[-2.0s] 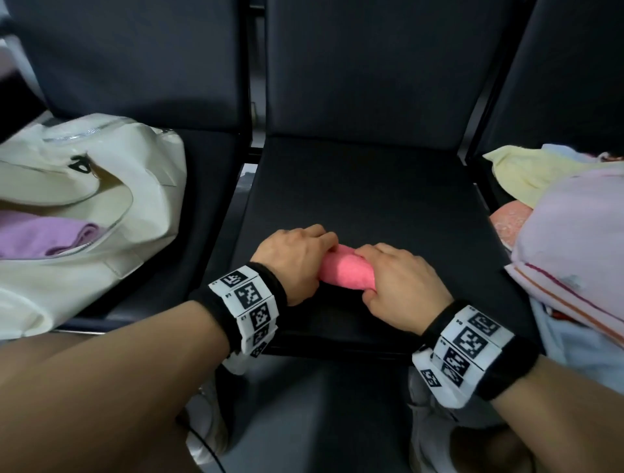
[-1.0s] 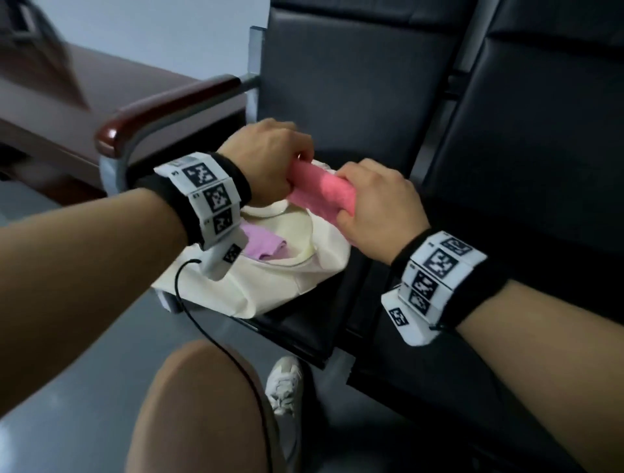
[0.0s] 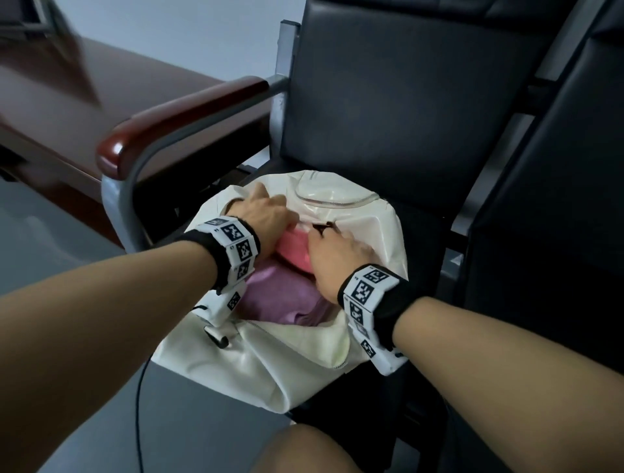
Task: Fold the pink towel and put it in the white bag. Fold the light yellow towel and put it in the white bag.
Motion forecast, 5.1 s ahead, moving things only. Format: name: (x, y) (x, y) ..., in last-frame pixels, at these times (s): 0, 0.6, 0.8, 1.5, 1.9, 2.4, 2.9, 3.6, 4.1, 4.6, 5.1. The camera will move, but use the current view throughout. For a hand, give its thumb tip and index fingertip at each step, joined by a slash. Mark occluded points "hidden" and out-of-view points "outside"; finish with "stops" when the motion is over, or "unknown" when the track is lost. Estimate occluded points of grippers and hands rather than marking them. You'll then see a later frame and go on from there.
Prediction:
pink towel: (294, 249) (301, 257) (304, 253) (296, 264) (288, 276) (283, 290) (339, 315) stops
left hand: (278, 226)/(290, 230) (280, 239)/(280, 248) (287, 231)/(286, 239) (269, 258)/(277, 265) (253, 272)/(266, 283) (250, 292)/(261, 291) (402, 272)/(383, 259) outside unknown
right hand: (322, 269)/(315, 243) (316, 277)/(316, 258) (321, 266)/(325, 242) (325, 279)/(318, 274) (325, 293)/(313, 293) (313, 325)/(304, 314) (393, 297)/(396, 282) outside unknown

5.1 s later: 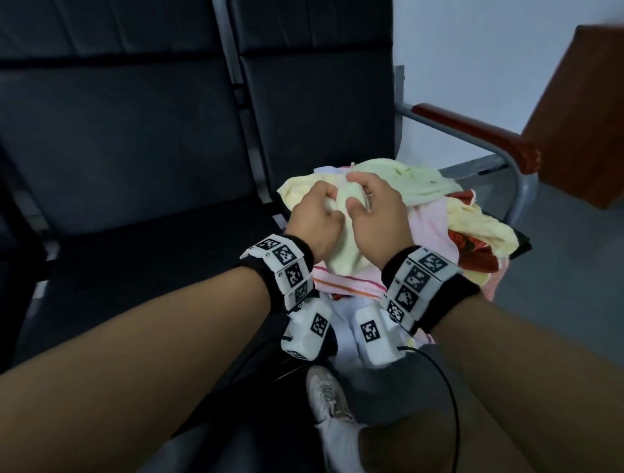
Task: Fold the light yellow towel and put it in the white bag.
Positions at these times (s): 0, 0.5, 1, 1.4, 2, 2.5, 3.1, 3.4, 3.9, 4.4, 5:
light yellow towel: (375, 200) (265, 228) (177, 271) (186, 258) (183, 257) (186, 255) (188, 252) (192, 250) (195, 247) (196, 249) (191, 251)
left hand: (335, 213)/(340, 201) (130, 238)/(129, 212) outside/(24, 255) (39, 245)/(55, 242) (34, 246)/(48, 253) (52, 251)/(24, 249) (91, 266)/(91, 268) (87, 273)/(79, 272) (75, 265)/(69, 271) (75, 265)/(71, 271) (87, 272)/(82, 256)
right hand: (352, 201)/(346, 177) (165, 231)/(138, 194) (80, 265)/(64, 261) (90, 253)/(108, 277) (55, 251)/(91, 233) (69, 266)/(82, 245) (93, 251)/(103, 233) (89, 259)/(95, 242) (97, 274)/(117, 235) (97, 271)/(106, 234) (89, 277)/(95, 234)

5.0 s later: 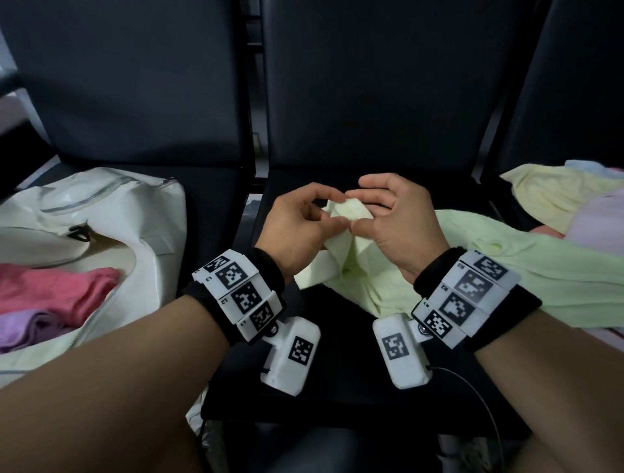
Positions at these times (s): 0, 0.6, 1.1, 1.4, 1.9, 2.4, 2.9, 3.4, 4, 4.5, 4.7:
light yellow towel: (458, 238) (457, 238) (454, 240) (457, 239) (456, 242) (466, 236) (403, 269) (404, 267) (407, 265) stops
left hand: (345, 220)/(343, 201) (332, 235)/(344, 208) (343, 238)/(351, 223) (339, 223)/(336, 219) (344, 217)/(329, 202) (321, 210)/(311, 213) (299, 207)/(295, 211) (284, 189)/(307, 197) (314, 211)/(307, 201) (296, 177)/(289, 186) (296, 172)/(296, 173)
right hand: (345, 227)/(358, 180) (357, 237)/(342, 176) (349, 239)/(342, 172) (341, 221)/(346, 195) (331, 217)/(334, 211) (348, 199)/(355, 191) (368, 180)/(375, 176) (392, 168)/(396, 173) (395, 171)/(399, 175) (397, 168)/(400, 180) (399, 165)/(398, 182)

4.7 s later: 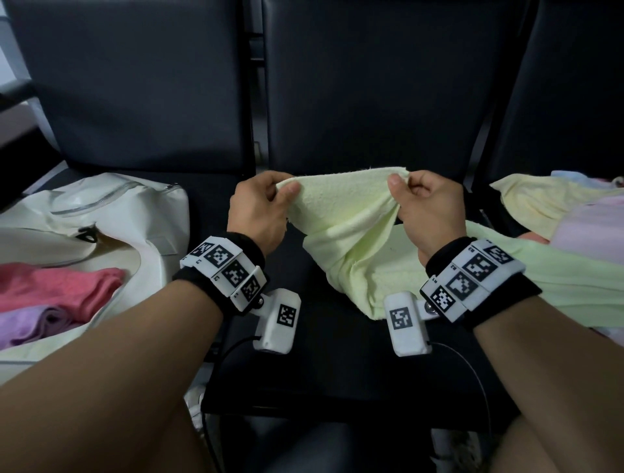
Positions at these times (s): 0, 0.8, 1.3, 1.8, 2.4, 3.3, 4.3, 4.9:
light yellow towel: (400, 263) (403, 263) (419, 277) (443, 284) hidden hidden (400, 183) (379, 147)
left hand: (294, 179)/(294, 180) (298, 182)/(299, 185) (291, 164)/(300, 172) (285, 50)/(309, 67) unknown
right hand: (390, 173)/(389, 188) (397, 171)/(403, 169) (412, 165)/(416, 173) (585, 49)/(566, 72) unknown

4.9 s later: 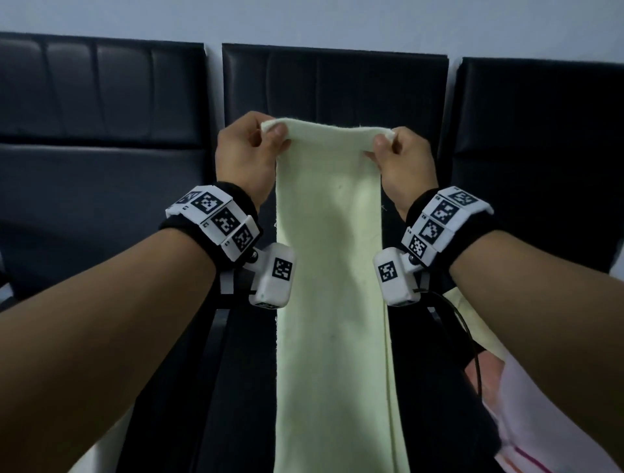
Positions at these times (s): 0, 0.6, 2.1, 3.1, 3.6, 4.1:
light yellow towel: (331, 307) (333, 330) (343, 403) (347, 462) outside outside
left hand: (281, 128)/(284, 135) (299, 211)/(298, 217) outside outside outside outside
right hand: (374, 134)/(372, 152) (372, 202)/(374, 216) outside/(400, 463) outside outside outside

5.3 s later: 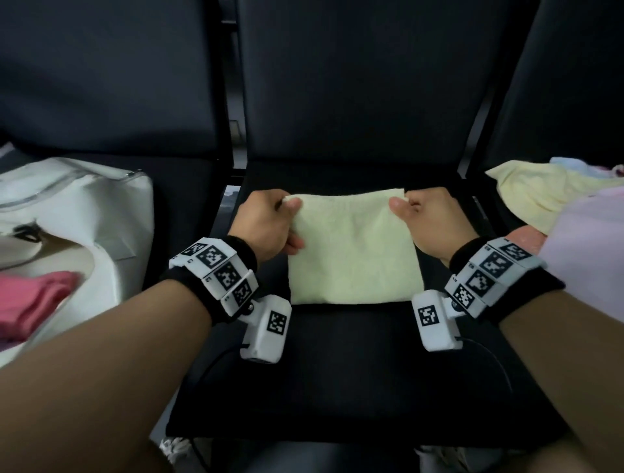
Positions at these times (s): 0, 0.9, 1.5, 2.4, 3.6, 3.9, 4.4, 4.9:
light yellow towel: (351, 248) (357, 241) (356, 232) (360, 243) (363, 267) (358, 277) (362, 284) (357, 283)
left hand: (295, 196)/(298, 213) (312, 190)/(319, 202) (325, 233)/(309, 212) (330, 259)/(320, 242) (319, 247)/(314, 250) (312, 254)/(303, 259) (339, 256)/(329, 224) (355, 316)/(354, 250)
right hand: (392, 200)/(419, 222) (402, 203)/(411, 198) (380, 222)/(394, 212) (384, 300)/(390, 253) (404, 268)/(412, 254) (399, 258)/(417, 273) (392, 266)/(404, 233) (352, 310)/(370, 256)

